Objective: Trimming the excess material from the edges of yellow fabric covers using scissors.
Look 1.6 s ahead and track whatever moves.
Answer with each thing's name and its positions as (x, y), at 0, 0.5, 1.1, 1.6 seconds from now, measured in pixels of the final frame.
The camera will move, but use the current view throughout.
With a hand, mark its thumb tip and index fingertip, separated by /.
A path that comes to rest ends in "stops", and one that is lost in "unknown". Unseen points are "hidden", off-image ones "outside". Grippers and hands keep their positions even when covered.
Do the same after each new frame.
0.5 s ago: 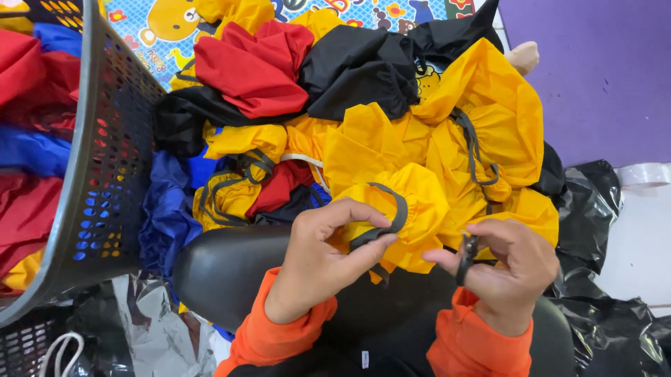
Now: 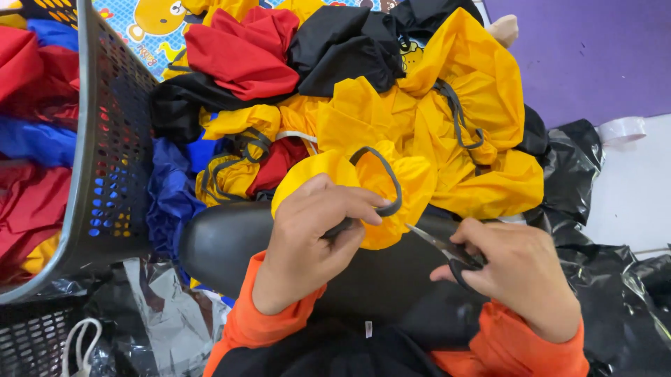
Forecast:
yellow fabric cover with gray strap: (359, 194) (379, 259) (342, 283) (319, 273)
small black-handled scissors: (449, 252) (453, 285) (397, 168) (346, 161)
left hand: (355, 226)/(372, 222) (335, 227)/(337, 232) (350, 329)/(357, 328) (309, 295)/(316, 297)
right hand: (434, 278)/(465, 249) (440, 302)/(483, 303) (386, 186)/(418, 180) (350, 168)/(343, 159)

